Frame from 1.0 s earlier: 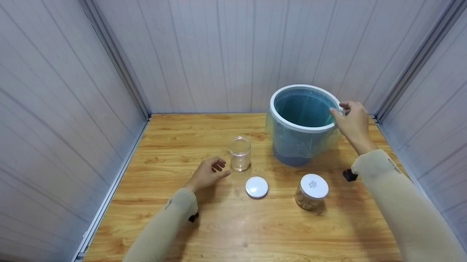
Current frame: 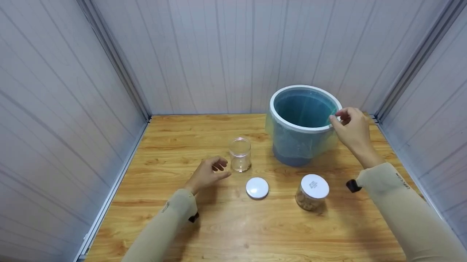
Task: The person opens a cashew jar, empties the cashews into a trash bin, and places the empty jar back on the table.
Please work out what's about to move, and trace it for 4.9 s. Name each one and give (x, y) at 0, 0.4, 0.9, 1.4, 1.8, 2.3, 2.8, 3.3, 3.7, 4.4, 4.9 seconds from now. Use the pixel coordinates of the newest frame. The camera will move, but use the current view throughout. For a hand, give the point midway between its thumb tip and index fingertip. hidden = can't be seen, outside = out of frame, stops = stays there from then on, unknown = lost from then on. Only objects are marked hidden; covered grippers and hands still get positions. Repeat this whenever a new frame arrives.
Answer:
clear jar of cashews: (310, 196) (310, 196) (310, 196) (310, 196) (310, 196) (310, 196) (309, 196) (308, 196) (302, 193) (290, 188) (279, 182)
white lid with printed mark: (314, 186) (314, 186) (314, 186) (314, 186) (314, 186) (314, 186) (313, 185) (310, 185) (306, 183) (296, 180) (291, 177)
left hand: (227, 168) (228, 168) (230, 169) (232, 170) (235, 173) (236, 175) (238, 176) (241, 176) (245, 177) (250, 174) (252, 175)
right hand: (331, 115) (325, 122) (313, 132) (304, 151) (301, 164) (301, 179) (302, 186) (303, 187) (300, 186) (289, 182) (281, 178)

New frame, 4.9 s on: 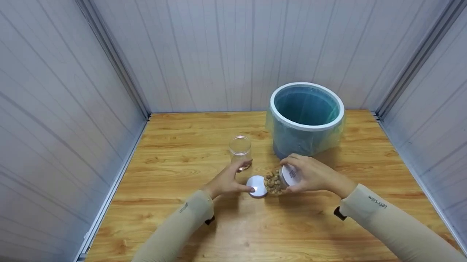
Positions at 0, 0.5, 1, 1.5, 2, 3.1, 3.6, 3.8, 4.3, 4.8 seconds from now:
clear jar of cashews: (278, 180) (272, 178) (268, 178) (263, 177) (261, 176) (260, 175) stops
white lid with printed mark: (290, 175) (287, 173) (284, 173) (281, 172) (277, 172) (274, 170) (270, 166) stops
left hand: (251, 173) (254, 174) (257, 174) (260, 175) (263, 176) (263, 177) (260, 174) (260, 173) (262, 174) (263, 175)
right hand: (280, 176) (276, 175) (274, 174) (270, 173) (266, 173) (262, 170) (262, 163) stops

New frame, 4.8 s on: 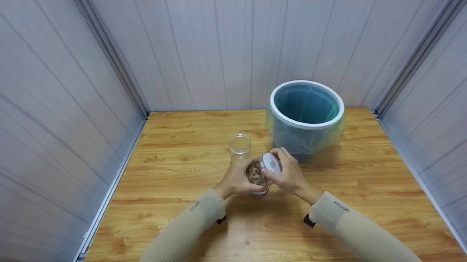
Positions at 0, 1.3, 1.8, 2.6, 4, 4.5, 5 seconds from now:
right hand: (263, 160) (263, 164) (265, 169) (264, 165) (263, 166) (266, 174) (264, 164)

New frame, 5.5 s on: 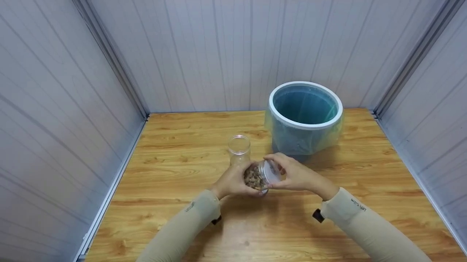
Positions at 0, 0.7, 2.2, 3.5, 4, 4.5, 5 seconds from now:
white lid with printed mark: (271, 172) (275, 172) (286, 172) (292, 180) (295, 184) (295, 188) (296, 189)
left hand: (260, 178) (259, 176) (253, 173) stops
right hand: (263, 171) (267, 173) (279, 171) (286, 180) (289, 184) (291, 189) (291, 190)

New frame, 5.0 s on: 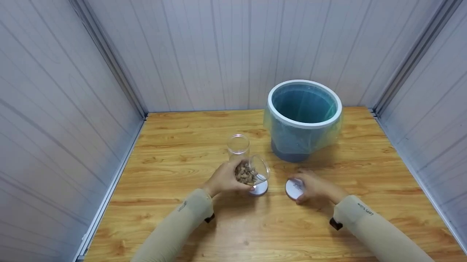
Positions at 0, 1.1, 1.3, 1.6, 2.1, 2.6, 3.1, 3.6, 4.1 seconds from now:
right hand: (290, 189) (285, 178) (285, 177) (285, 173) (285, 169) (288, 163) (293, 156) (297, 148) (303, 139)

